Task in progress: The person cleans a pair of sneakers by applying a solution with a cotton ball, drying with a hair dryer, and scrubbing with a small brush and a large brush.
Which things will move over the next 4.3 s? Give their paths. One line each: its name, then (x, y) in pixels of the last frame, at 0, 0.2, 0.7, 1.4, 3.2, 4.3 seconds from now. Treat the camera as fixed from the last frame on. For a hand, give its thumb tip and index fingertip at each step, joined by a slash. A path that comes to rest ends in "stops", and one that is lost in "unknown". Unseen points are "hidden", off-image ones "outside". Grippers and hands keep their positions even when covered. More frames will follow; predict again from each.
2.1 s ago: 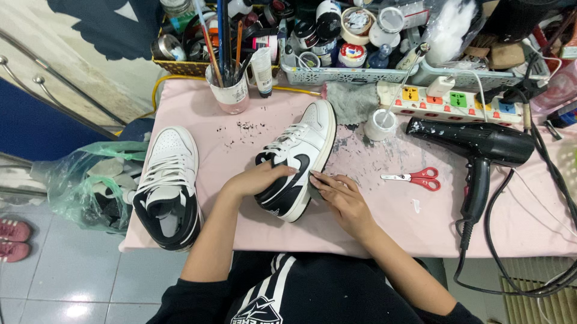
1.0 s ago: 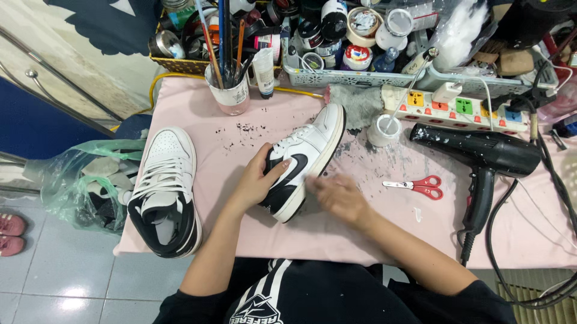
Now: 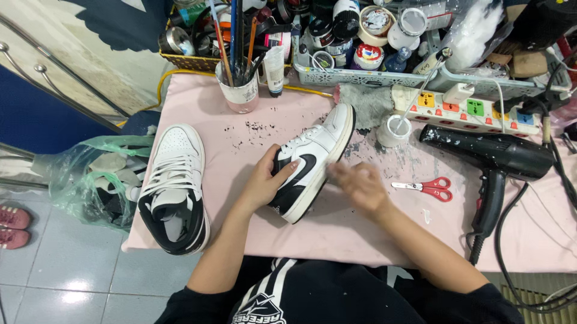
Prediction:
small gray sandpaper piece: (332, 174) (333, 172) (307, 215) (299, 231) (317, 194) (339, 154)
right hand: (334, 187)/(333, 184) (351, 171)/(328, 170) (321, 209)/(327, 213) (306, 231)/(315, 234) (334, 184)/(319, 180) (349, 161)/(355, 165)

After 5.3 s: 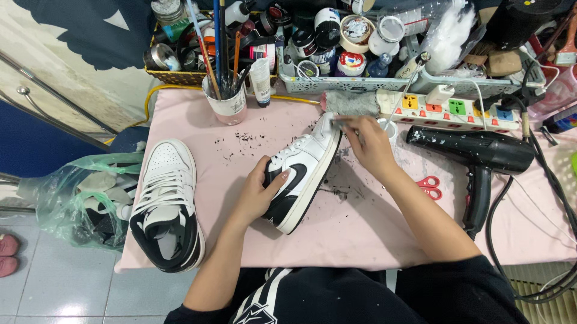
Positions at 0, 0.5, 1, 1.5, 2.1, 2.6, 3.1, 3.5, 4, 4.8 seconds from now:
small gray sandpaper piece: (337, 121) (341, 110) (343, 110) (340, 135) (335, 143) (326, 166) (338, 116) (341, 111) (332, 153) (335, 139)
right hand: (345, 130)/(350, 127) (343, 115)/(350, 112) (342, 115)/(349, 111) (345, 142)/(346, 137) (341, 152)/(339, 146) (333, 175)/(333, 170) (343, 121)/(348, 117) (345, 117)/(350, 112) (336, 164)/(340, 164) (342, 149)/(339, 144)

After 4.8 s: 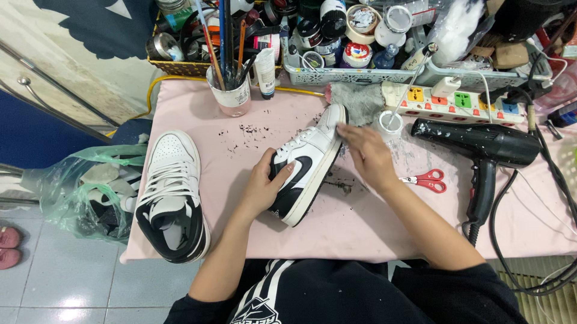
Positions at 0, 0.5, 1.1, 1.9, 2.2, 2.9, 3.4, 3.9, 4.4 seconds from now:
white and black sneaker: (307, 165) (307, 165) (308, 165) (305, 161) (306, 162) (307, 161) (306, 165) (311, 153) (310, 150)
small gray sandpaper piece: (341, 131) (304, 215) (292, 241) (298, 222) (302, 217) (306, 207) (313, 186) (345, 125) (351, 94)
left hand: (293, 165)/(285, 161) (291, 164)/(283, 159) (292, 164)/(283, 155) (290, 163)/(283, 154) (290, 163)/(281, 152) (291, 163)/(283, 157) (292, 164)/(285, 161) (301, 152)/(293, 144) (298, 147)/(289, 139)
right hand: (348, 142)/(345, 136) (312, 221)/(313, 219) (308, 240)/(306, 233) (310, 221)/(314, 219) (315, 213)/(317, 214) (312, 214)/(310, 205) (331, 190)/(331, 181) (351, 137)/(354, 138) (352, 96)/(359, 94)

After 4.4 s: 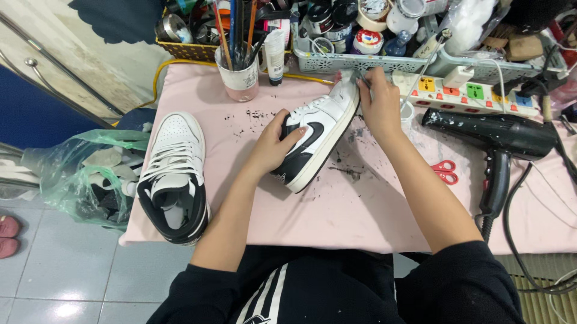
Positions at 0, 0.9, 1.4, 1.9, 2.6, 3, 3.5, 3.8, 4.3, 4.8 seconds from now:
white and black sneaker: (316, 133) (311, 133) (314, 134) (313, 132) (316, 134) (314, 135) (316, 136) (312, 138) (325, 139) (374, 176)
small gray sandpaper piece: (359, 78) (308, 170) (331, 138) (350, 93) (333, 135) (306, 180) (305, 188) (348, 174) (442, 197) (402, 197)
left hand: (304, 129)/(295, 122) (301, 129)/(294, 121) (302, 130)/(294, 121) (302, 129)/(295, 121) (302, 131)/(292, 120) (301, 131)/(292, 121) (301, 133)/(292, 125) (298, 141)/(283, 133) (322, 145)/(322, 132) (360, 170)/(369, 160)
right hand: (359, 81)/(367, 79) (311, 193)/(310, 186) (328, 155)/(331, 152) (356, 103)/(360, 100) (338, 146)/(338, 142) (323, 186)/(314, 174) (309, 195)/(315, 195) (352, 176)/(356, 177) (448, 203)/(449, 199) (416, 200)/(421, 213)

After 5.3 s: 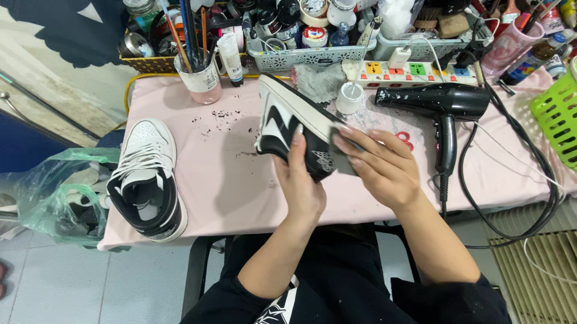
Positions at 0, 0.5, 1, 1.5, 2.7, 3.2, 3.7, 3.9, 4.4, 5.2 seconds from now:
white and black sneaker: (298, 126) (295, 131) (285, 124) (309, 139) (297, 135) (293, 135) (293, 137) (295, 138) (293, 136) (291, 144)
small gray sandpaper piece: (343, 155) (340, 164) (324, 154) (328, 172) (275, 178) (280, 172) (282, 156) (368, 142) (301, 147) (304, 136)
left hand: (297, 137)/(289, 121) (285, 144)/(285, 126) (299, 146)/(288, 128) (277, 148)/(297, 135) (253, 157)/(266, 146) (250, 166)/(266, 152) (253, 167)/(267, 153) (256, 165)/(272, 150) (256, 166)/(273, 152) (251, 177)/(267, 161)
right hand: (356, 154)/(363, 161) (344, 156)/(347, 160) (336, 154)/(341, 158) (340, 163)/(344, 168) (291, 172)/(295, 173) (294, 167)/(290, 170) (294, 170)/(299, 179) (363, 144)/(373, 150) (304, 167)/(304, 166) (313, 151)/(313, 160)

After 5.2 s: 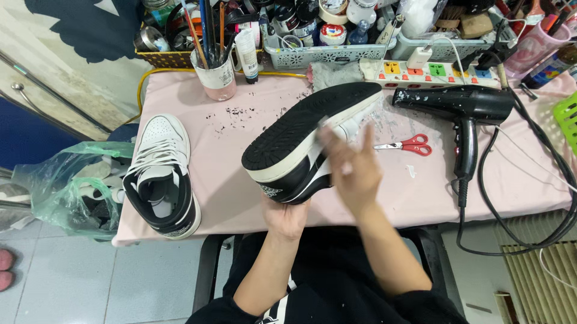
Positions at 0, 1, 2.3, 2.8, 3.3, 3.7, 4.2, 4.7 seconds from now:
white and black sneaker: (308, 140) (301, 143) (297, 139) (302, 145) (289, 157) (278, 161) (278, 150) (281, 143)
small gray sandpaper piece: (325, 131) (342, 105) (318, 129) (349, 101) (333, 114) (320, 118) (318, 101) (270, 130)
left hand: (266, 172)/(283, 156) (263, 168)/(279, 154) (263, 167)/(277, 153) (269, 169)/(283, 155) (258, 172)/(270, 160) (236, 190)/(259, 185) (280, 146)/(261, 120) (275, 151)/(257, 131)
right hand: (333, 147)/(332, 157) (348, 124)/(349, 132) (338, 132)/(338, 142) (357, 118)/(356, 128) (340, 122)/(344, 125) (325, 125)/(331, 126) (323, 109)/(331, 111) (286, 138)/(276, 129)

